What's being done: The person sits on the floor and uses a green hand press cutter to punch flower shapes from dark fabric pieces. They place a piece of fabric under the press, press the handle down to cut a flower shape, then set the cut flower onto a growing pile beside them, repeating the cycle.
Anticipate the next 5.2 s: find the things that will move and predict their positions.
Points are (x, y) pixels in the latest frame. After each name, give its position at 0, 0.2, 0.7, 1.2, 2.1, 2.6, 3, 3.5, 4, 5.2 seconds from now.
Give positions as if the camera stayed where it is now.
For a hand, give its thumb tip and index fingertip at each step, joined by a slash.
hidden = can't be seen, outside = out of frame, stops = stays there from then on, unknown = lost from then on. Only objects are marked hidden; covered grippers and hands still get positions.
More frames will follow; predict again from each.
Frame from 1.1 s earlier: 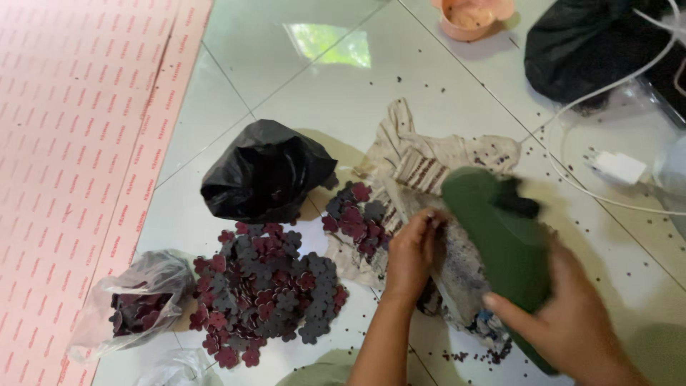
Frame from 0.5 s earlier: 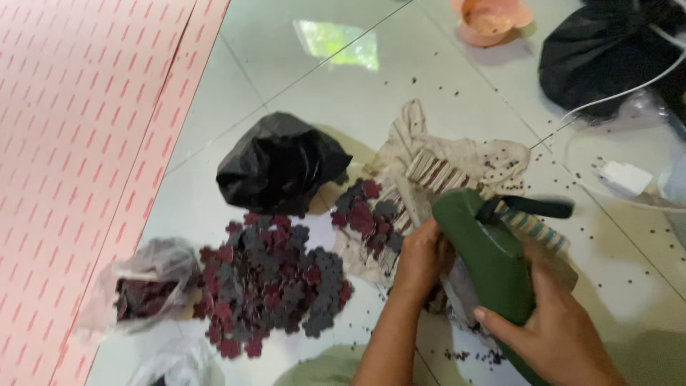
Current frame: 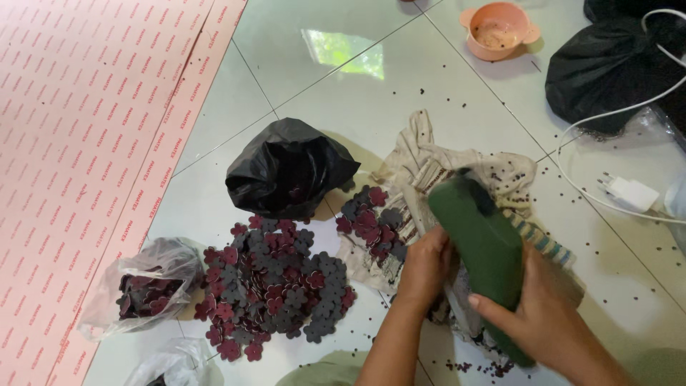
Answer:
green shoe-last-shaped tool with black strap: (485, 255) (496, 273) (486, 257) (506, 282) (518, 277) (501, 279) (499, 287) (510, 268) (512, 267) (506, 267)
thin metal hole punch: hidden hidden hidden (430, 222) (454, 233) (432, 223) (416, 215) (445, 232) (380, 240) (397, 210)
maroon fabric flower: hidden hidden hidden (447, 234) (447, 234) (447, 234) (447, 234) (455, 237) (329, 249) (335, 246)
left hand: (450, 239)/(450, 232) (454, 240)/(456, 228) (454, 237)/(454, 227) (436, 218)/(442, 213) (455, 234)/(453, 222) (446, 237)/(446, 227) (417, 218)/(421, 211) (446, 237)/(445, 227) (392, 253)/(381, 243) (409, 213)/(413, 206)
right hand: (476, 304)/(515, 234) (494, 315)/(541, 257) (486, 296)/(530, 234) (503, 319)/(540, 262) (512, 316)/(564, 268) (490, 315)/(535, 252) (493, 321)/(526, 254) (498, 302)/(542, 242) (500, 297)/(544, 242) (496, 300)/(537, 242)

